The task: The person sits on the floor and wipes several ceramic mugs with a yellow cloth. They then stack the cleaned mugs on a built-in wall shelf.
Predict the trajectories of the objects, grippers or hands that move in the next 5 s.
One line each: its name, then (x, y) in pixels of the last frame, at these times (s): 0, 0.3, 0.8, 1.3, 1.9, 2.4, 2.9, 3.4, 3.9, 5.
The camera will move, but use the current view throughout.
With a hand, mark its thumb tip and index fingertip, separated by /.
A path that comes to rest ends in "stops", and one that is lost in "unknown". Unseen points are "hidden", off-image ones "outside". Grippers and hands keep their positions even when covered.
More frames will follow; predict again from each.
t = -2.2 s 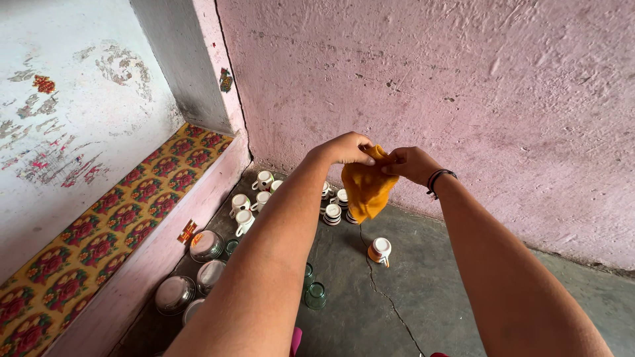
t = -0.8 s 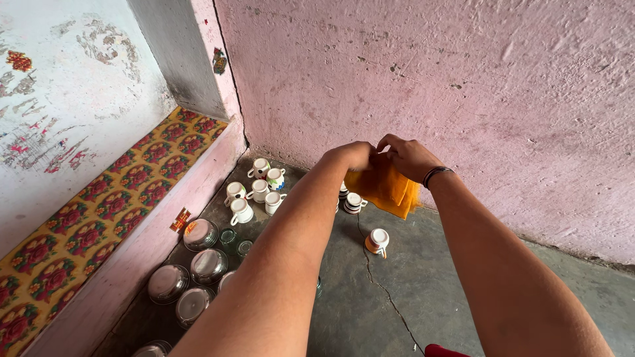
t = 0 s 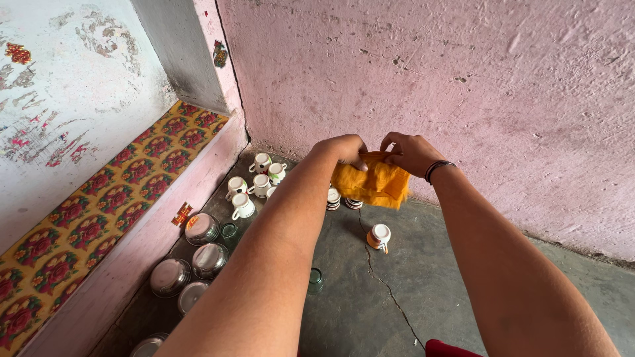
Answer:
yellow cloth: (373, 182) (375, 182) (377, 172) (384, 160) (384, 148) (379, 152) (392, 142) (386, 129) (390, 134) (394, 136)
left hand: (364, 170)/(365, 156) (363, 162)/(364, 156) (367, 158)/(367, 154) (389, 158)/(396, 149) (380, 138)/(389, 132) (385, 127)/(384, 127) (383, 143)/(387, 137) (376, 125)/(383, 123) (394, 138)/(391, 132) (394, 135)/(393, 129)
right hand: (388, 161)/(384, 149) (390, 158)/(379, 154) (394, 164)/(384, 151) (400, 134)/(394, 140) (405, 128)/(397, 133) (394, 130)/(393, 130) (400, 127)/(404, 112) (396, 128)/(391, 121) (403, 133)/(403, 130) (397, 137)/(396, 129)

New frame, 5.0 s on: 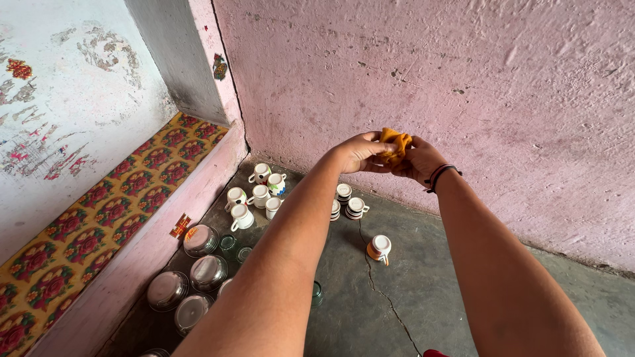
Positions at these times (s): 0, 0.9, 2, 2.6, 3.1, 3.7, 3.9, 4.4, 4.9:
yellow cloth: (394, 147) (387, 146) (404, 151) (386, 205) (386, 214) (386, 226) (392, 231) (403, 242) (392, 253)
orange and white ceramic mug: (379, 248) (379, 248) (379, 248) (379, 248) (379, 248) (379, 248) (379, 248) (376, 240) (392, 233)
left hand: (393, 146)/(392, 141) (385, 139)/(389, 147) (403, 148)/(400, 144) (380, 197)/(380, 204) (373, 247)/(380, 227) (374, 244)/(384, 228) (377, 239)/(387, 227) (368, 249)/(371, 225) (395, 229)/(386, 218)
right hand: (397, 148)/(395, 140) (393, 147)/(393, 136) (397, 164)/(404, 136) (381, 200)/(378, 186) (386, 225)/(384, 220) (393, 226)/(381, 224) (385, 238)/(374, 228) (407, 242)/(399, 233) (392, 244)/(389, 240)

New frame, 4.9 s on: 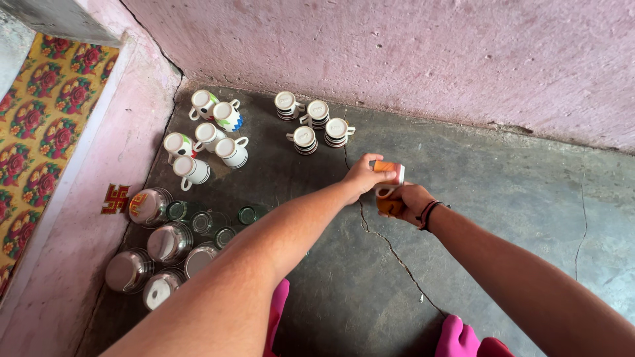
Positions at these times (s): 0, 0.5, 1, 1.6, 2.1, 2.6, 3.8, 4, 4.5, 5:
yellow cloth: (390, 204) (414, 103) (361, 56) (314, 42) (356, 36) outside (400, 25) (385, 48) (383, 79) (354, 14)
orange and white ceramic mug: (388, 174) (354, 115) (345, 95) (328, 55) (357, 59) (363, 36) (338, 45) (336, 54) (331, 76) (319, 55)
left hand: (391, 174)/(379, 158) (349, 83)/(355, 92) outside/(356, 9) outside outside outside/(351, 12) outside/(336, 24) outside/(334, 35) (361, 18)/(355, 53) outside/(323, 34)
right hand: (389, 194)/(384, 187) (410, 88)/(410, 74) (350, 33)/(357, 22) (308, 26)/(302, 5) outside outside (410, 12)/outside (392, 12)/(373, 29) (362, 40)/(367, 70) outside

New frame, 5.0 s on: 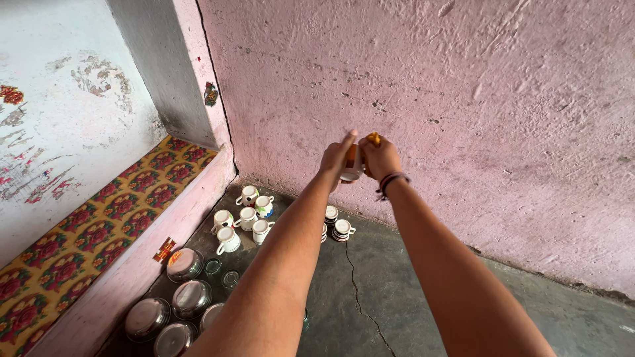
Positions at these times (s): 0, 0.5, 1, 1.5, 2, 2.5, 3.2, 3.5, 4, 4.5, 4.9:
yellow cloth: (370, 149) (357, 162) (367, 146) (380, 143) (371, 133) (374, 123) (365, 170) (362, 134) (340, 173) (365, 161) (387, 157)
orange and white ceramic mug: (350, 164) (338, 163) (353, 159) (356, 162) (351, 156) (344, 153) (331, 154) (348, 159) (331, 159) (348, 162) (364, 175)
left hand: (354, 133)/(355, 155) (337, 139)/(334, 149) (349, 132)/(347, 146) (360, 135)/(359, 148) (350, 128)/(356, 143) (328, 142)/(335, 151) (319, 140)/(325, 144) (334, 146)/(339, 153) (317, 147)/(322, 153) (343, 139)/(346, 153) (371, 147)/(367, 163)
right hand: (363, 140)/(366, 141) (350, 155)/(352, 150) (364, 140)/(367, 140) (371, 141)/(370, 147) (364, 135)/(371, 135) (363, 126)/(374, 115) (371, 171)/(362, 159) (361, 146)/(360, 127) (351, 183)/(340, 158) (365, 148)/(365, 150) (376, 153)/(377, 152)

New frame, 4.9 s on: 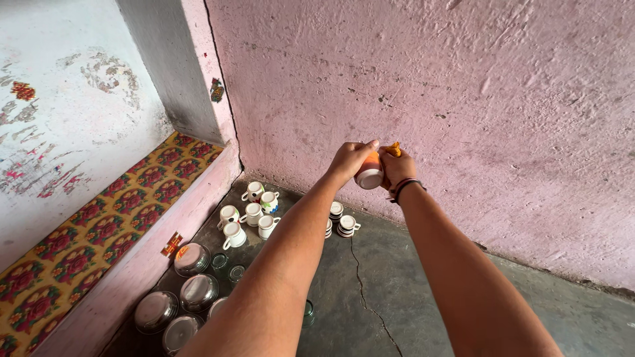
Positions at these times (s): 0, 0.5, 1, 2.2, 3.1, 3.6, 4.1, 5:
yellow cloth: (393, 153) (415, 152) hidden (366, 137) (389, 140) (362, 153) (344, 157) (354, 168)
orange and white ceramic mug: (369, 171) (377, 166) (363, 170) hidden (363, 137) (355, 167) (333, 157) (333, 166)
left hand: (377, 142)/(373, 159) (385, 142)/(380, 155) (365, 144)/(362, 162) (355, 122)/(370, 144) (345, 133)/(363, 132) (340, 130)/(351, 159) (315, 121)/(328, 144) (325, 124)/(328, 151)
right hand: (382, 149)/(382, 148) (411, 135)/(413, 139) (373, 150)/(366, 143) (364, 150)/(367, 133) (383, 134)/(380, 129) (363, 135)/(354, 153) (336, 135)/(332, 140) (342, 157)/(343, 141)

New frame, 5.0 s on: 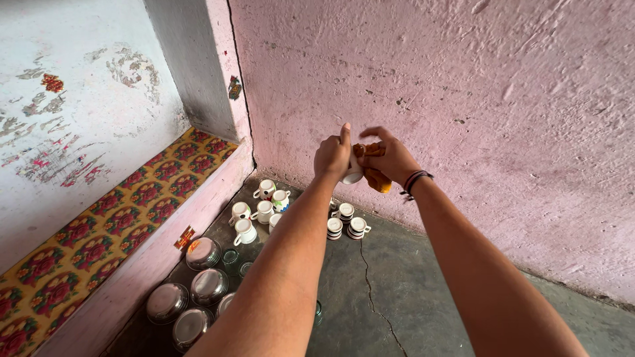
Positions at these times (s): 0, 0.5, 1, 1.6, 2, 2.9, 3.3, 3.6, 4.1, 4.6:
yellow cloth: (373, 171) (363, 160) (352, 148) (375, 149) (407, 143) (375, 143) (366, 154) (370, 151) (373, 170) (393, 170)
orange and white ceramic mug: (351, 168) (354, 171) (344, 160) (364, 163) (370, 161) (361, 157) (350, 163) (354, 161) (349, 157) (362, 179)
left hand: (345, 126)/(346, 152) (339, 127)/(348, 154) (336, 119)/(339, 143) (357, 123)/(362, 149) (360, 125)/(368, 148) (352, 119)/(355, 145) (349, 125)/(349, 152) (344, 123)/(351, 148) (338, 123)/(343, 146) (389, 161)/(373, 149)
right hand: (362, 159)/(363, 143) (352, 146)/(354, 143) (357, 127)/(353, 132) (377, 133)/(370, 131) (424, 132)/(422, 127) (378, 133)/(370, 126) (367, 145)/(363, 140) (372, 133)/(366, 132) (375, 143)/(375, 142) (396, 131)/(396, 132)

